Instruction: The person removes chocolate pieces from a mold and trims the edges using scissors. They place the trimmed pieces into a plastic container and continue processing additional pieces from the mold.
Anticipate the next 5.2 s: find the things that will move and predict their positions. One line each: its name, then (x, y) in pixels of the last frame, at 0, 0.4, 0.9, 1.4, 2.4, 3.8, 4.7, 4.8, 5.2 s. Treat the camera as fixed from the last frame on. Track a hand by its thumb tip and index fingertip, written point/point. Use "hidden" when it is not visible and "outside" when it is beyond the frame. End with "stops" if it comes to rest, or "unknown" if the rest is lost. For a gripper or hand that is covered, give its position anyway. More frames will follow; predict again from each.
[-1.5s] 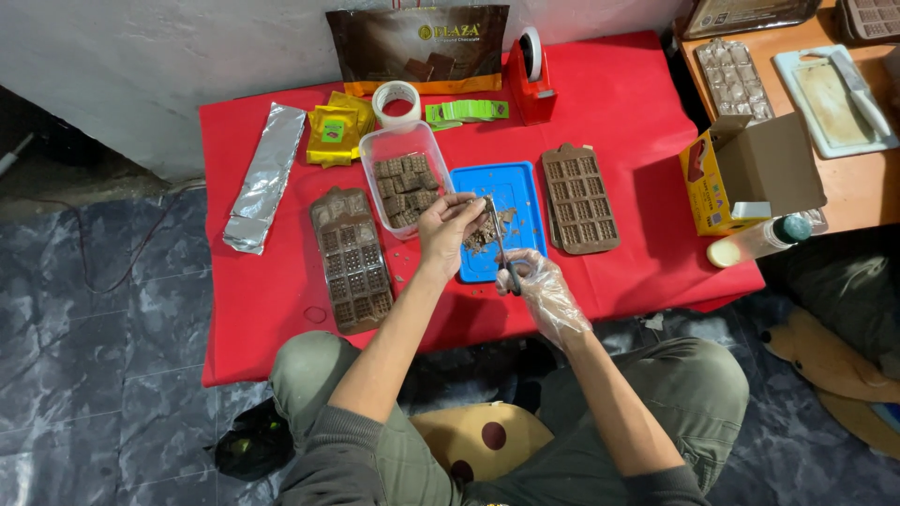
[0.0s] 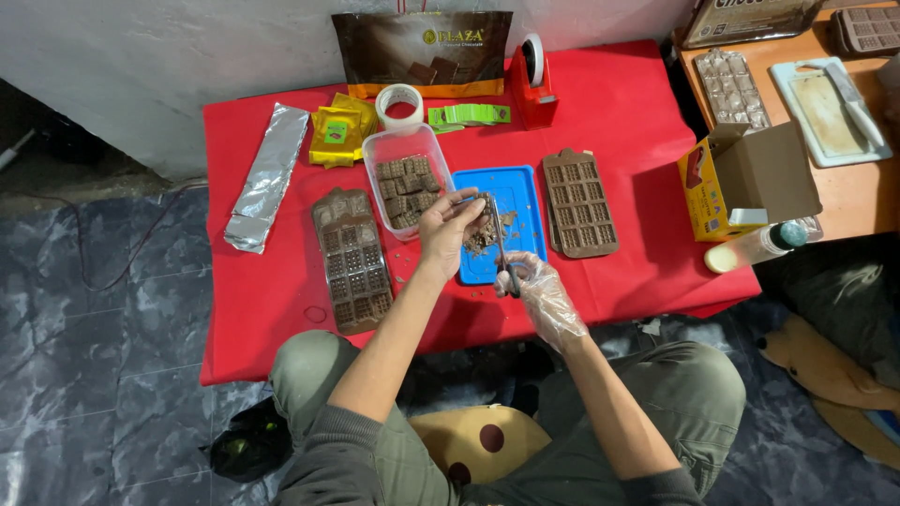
small chocolate piece: (480, 207) (479, 208) (480, 208) (484, 210) (476, 224) (412, 191) hidden hidden hidden
left hand: (485, 201)/(475, 191) (488, 203)/(476, 194) (489, 203)/(477, 194) (493, 206)/(482, 197) (488, 219)/(481, 207) (341, 234)/(322, 219) (351, 230)/(335, 233) (345, 230)/(336, 233) (338, 230)/(315, 229)
right hand: (491, 279)/(496, 258) (490, 281)/(495, 258) (492, 281)/(495, 258) (492, 274)/(498, 255) (523, 262)/(529, 242) (407, 197)/(408, 184) (368, 218)/(370, 204) (364, 228)/(367, 213) (345, 260)/(356, 228)

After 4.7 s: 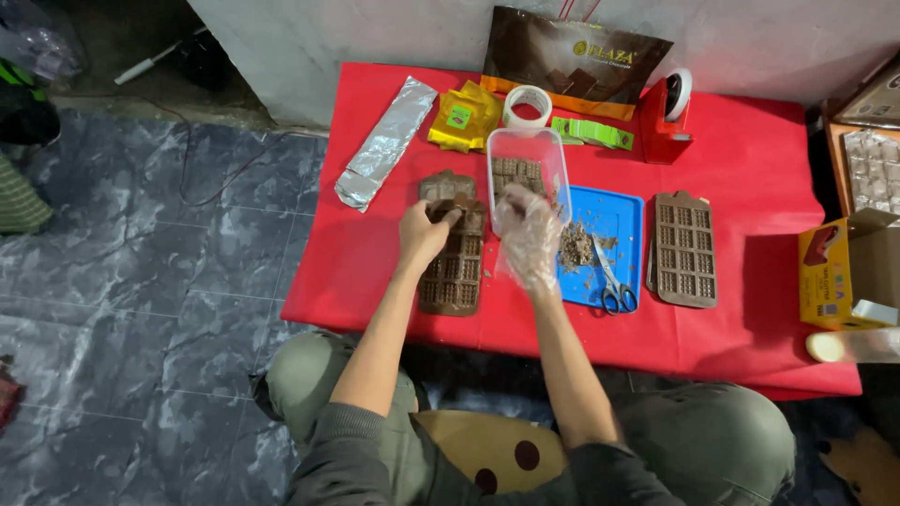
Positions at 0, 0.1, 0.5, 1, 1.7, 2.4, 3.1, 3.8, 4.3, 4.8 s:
small chocolate piece: hidden hidden hidden hidden hidden (475, 222) (486, 220) (553, 228) (592, 243) (600, 235)
left hand: (462, 214)/(442, 212) (458, 213)/(444, 213) (462, 210)/(431, 203) (461, 211)/(442, 205) (458, 211)/(445, 211) (452, 210)/(440, 210) (447, 207)/(436, 205) (487, 194)/(481, 182) (607, 252)/(610, 238) (618, 238)/(614, 229)
right hand: (495, 207)/(497, 194) (487, 216)/(492, 202) (457, 241)/(477, 213) (453, 233)/(478, 205) (459, 225)/(487, 198) (465, 221)/(483, 200) (473, 223)/(488, 202) (578, 203)/(559, 200) (642, 216)/(608, 219) (608, 280)/(610, 274)

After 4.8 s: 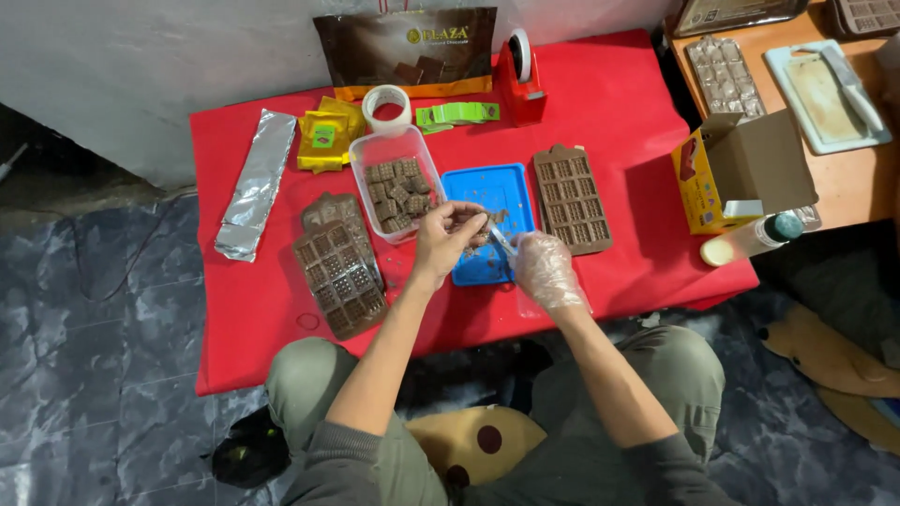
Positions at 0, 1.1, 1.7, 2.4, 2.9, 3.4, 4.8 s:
black-handled scissors: (509, 250) (494, 251) (487, 259) stops
small chocolate piece: (470, 219) (454, 209) (461, 209) stops
left hand: (485, 217)/(482, 209) (468, 211)/(463, 196) stops
right hand: (510, 253)/(511, 246) (486, 275)/(494, 253) (478, 283)/(485, 258) (480, 282)/(488, 259) (481, 278)/(490, 256) (478, 281)/(486, 255) (473, 285)/(481, 261)

